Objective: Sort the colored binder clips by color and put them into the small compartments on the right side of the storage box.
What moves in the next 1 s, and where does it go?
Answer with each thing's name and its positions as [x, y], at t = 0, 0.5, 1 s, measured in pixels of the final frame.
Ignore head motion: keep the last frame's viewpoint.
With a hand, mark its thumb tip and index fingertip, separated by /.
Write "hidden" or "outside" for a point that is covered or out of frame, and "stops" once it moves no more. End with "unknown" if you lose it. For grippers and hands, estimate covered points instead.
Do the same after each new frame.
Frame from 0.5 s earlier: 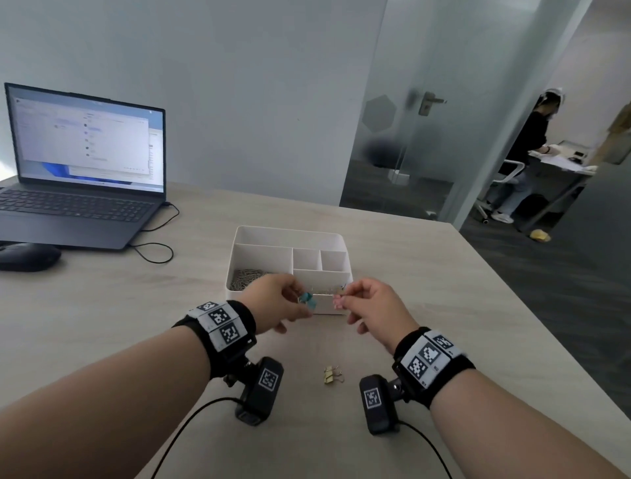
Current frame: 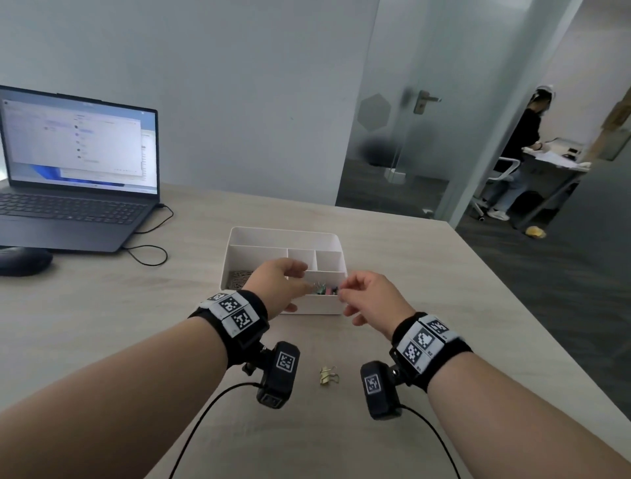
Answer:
yellow binder clip: [326, 375] [319, 371] [315, 289]
left hand: [312, 285]/[308, 267] [290, 308]/[292, 310] [257, 293]/[265, 289]
right hand: [341, 292]/[341, 292] [323, 379]/[318, 368] [320, 278]/[323, 275]

